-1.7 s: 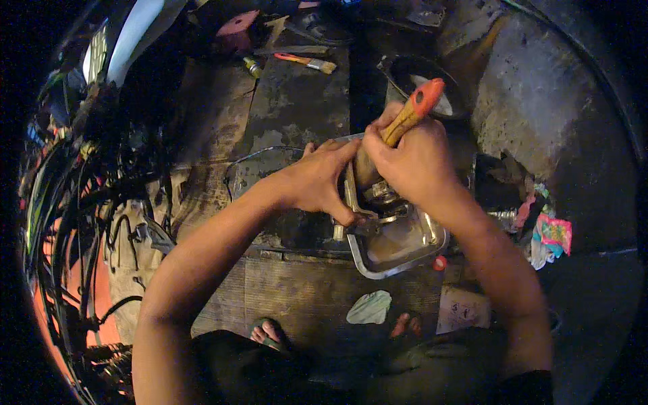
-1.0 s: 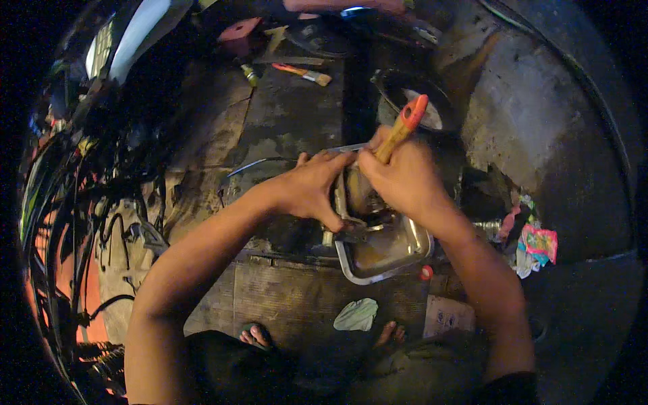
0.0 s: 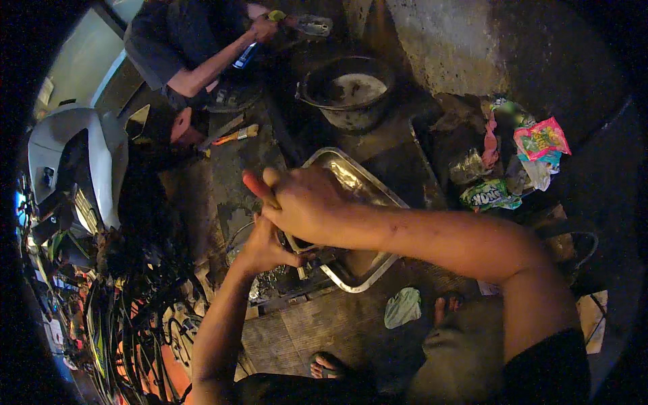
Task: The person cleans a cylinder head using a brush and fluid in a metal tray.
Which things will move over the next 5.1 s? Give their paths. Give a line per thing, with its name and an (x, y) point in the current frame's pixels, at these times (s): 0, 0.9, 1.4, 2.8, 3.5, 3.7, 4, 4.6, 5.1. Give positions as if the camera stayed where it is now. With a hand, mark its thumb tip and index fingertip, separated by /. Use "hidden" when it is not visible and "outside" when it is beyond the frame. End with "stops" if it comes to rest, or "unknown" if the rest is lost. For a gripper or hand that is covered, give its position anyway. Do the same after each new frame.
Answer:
wooden paintbrush with orange-tipped handle: (270, 197) (289, 192) (286, 195) (313, 205) (307, 214) (300, 199) (311, 144) (294, 164) (306, 162)
metal cylinder head: (308, 246) (314, 244) (314, 244) (319, 230) (313, 238) (314, 233) (324, 214) stops
left hand: (306, 260)/(293, 205) (308, 261)/(291, 196) (303, 261)/(287, 199) (318, 258)/(292, 190) (313, 257)/(293, 196) (313, 258)/(289, 195) (317, 257)/(290, 191) (321, 254)/(295, 195) (322, 253)/(292, 196)
right hand: (269, 214)/(280, 199) (276, 208)/(288, 197) (277, 213)/(293, 207) (288, 216)/(299, 207) (285, 212)/(296, 204) (280, 208)/(293, 199) (283, 173)/(291, 166) (279, 189)/(288, 179) (287, 180)/(299, 173)

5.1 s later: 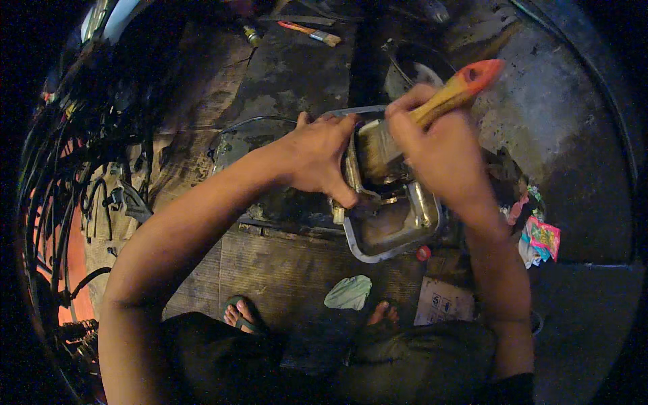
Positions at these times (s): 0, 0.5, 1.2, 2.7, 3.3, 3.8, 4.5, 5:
wooden paintbrush with orange-tipped handle: (430, 111) (416, 116) (364, 146) (408, 221) (421, 215) (463, 200) (425, 122) (460, 125)
metal cylinder head: (373, 168) (374, 168) (324, 186) (361, 163) (362, 165) stops
left hand: (348, 199)/(349, 123) (348, 200)/(351, 123) (323, 206)/(332, 126) (341, 203)/(344, 117) (341, 203)/(342, 122) (340, 202)/(344, 121) stops
right hand: (399, 109)/(407, 112) (386, 113)/(394, 112) (354, 146)/(366, 139) (393, 213)/(388, 189) (400, 213)/(396, 191) (431, 202)/(431, 181) (409, 147)/(411, 124) (432, 138)/(431, 122)

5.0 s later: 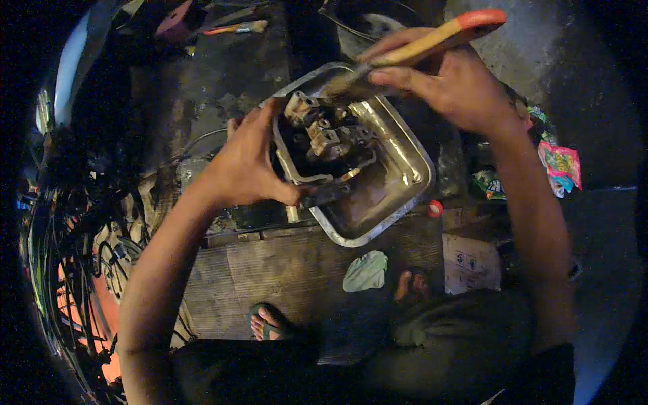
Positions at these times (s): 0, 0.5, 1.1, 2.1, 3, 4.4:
wooden paintbrush with orange-tipped handle: (407, 55) (401, 61) (394, 70) (401, 164) (442, 105) (444, 139)
metal cylinder head: (320, 144) (322, 145) (315, 147) (326, 119) (323, 136) (341, 149)
left hand: (299, 190)/(279, 101) (299, 194)/(282, 99) (293, 197)/(272, 102) (299, 189)/(288, 57) (300, 207)/(285, 90) (303, 208)/(321, 105)
right hand: (376, 83)/(372, 64) (371, 75)/(373, 62) (358, 65)/(354, 66) (380, 171)/(384, 156) (409, 113)/(400, 98) (421, 140)/(412, 121)

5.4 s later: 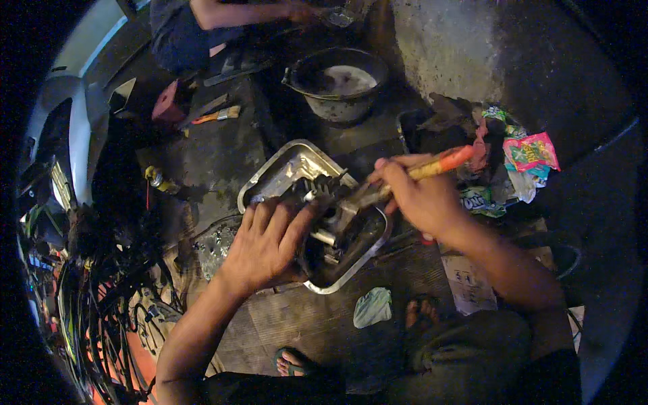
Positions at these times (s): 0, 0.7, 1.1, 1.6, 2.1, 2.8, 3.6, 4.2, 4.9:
wooden paintbrush with orange-tipped handle: (403, 178) (406, 204) (412, 191) (420, 194) (410, 199) (408, 224) (394, 219) (421, 177) (371, 239)
metal cylinder head: (316, 223) (323, 223) (323, 223) (322, 225) (318, 226) (319, 219) (312, 216) (319, 222) (271, 201)
left hand: (300, 265)/(310, 203) (299, 245)/(324, 211) (302, 248)/(327, 214) (309, 251)/(333, 220) (309, 250)/(334, 219) (297, 249)/(323, 218) (291, 254)/(308, 208) (287, 259)/(306, 212) (273, 234)/(240, 180)
right hand: (380, 161)/(373, 175) (384, 178)/(368, 201) (393, 180)/(377, 200) (402, 182)/(388, 205) (391, 185)/(375, 207) (380, 191)/(364, 211) (367, 194)/(360, 207) (400, 164)/(389, 178) (353, 244)/(352, 238)

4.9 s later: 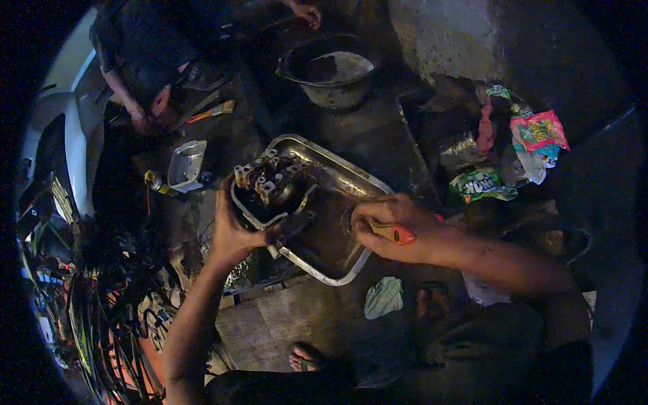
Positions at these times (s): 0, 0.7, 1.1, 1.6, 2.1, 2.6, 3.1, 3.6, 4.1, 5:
wooden paintbrush with orange-tipped handle: (380, 228) (328, 199) (320, 210) (333, 185) (393, 193) (360, 224) (362, 216) (347, 221) (308, 250) (319, 216)
metal cylinder head: (273, 194) (270, 196) (270, 194) (275, 192) (260, 172) (268, 205) (278, 189) (282, 189) (287, 188) (276, 192)
left hand: (278, 228)/(239, 175) (277, 232)/(240, 173) (276, 233)/(239, 177) (279, 232)/(240, 174) (224, 160)/(240, 157) (241, 161)/(269, 196) (247, 166)/(268, 169) (255, 165)/(271, 163) (259, 168)/(259, 148) (253, 175)/(253, 152)
right hand: (361, 234)/(360, 227) (313, 215)/(297, 199) (309, 227)/(293, 214) (328, 199)/(319, 186) (363, 210)/(369, 190) (350, 234)/(344, 222) (350, 226)/(345, 211) (326, 232)/(310, 208) (296, 235)/(281, 224) (301, 210)/(287, 198)

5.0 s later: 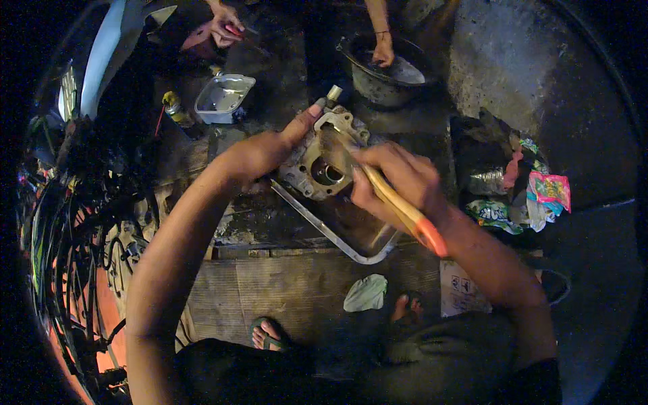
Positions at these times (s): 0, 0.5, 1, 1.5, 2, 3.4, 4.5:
wooden paintbrush with orange-tipped handle: (381, 187) (360, 233) (353, 198) (330, 221) (359, 214) (370, 211) (425, 152)
left hand: (314, 127)/(313, 108) (326, 102)/(332, 127) (322, 115)/(324, 145) (315, 108)/(320, 142) (314, 115)/(318, 150) (303, 120)/(309, 161) (285, 119)/(286, 146)
right hand: (361, 176)/(360, 158) (343, 223)/(342, 209) (330, 186)/(333, 173) (312, 208)/(318, 199) (345, 196)/(347, 192) (356, 195)/(352, 181) (394, 154)/(387, 134)

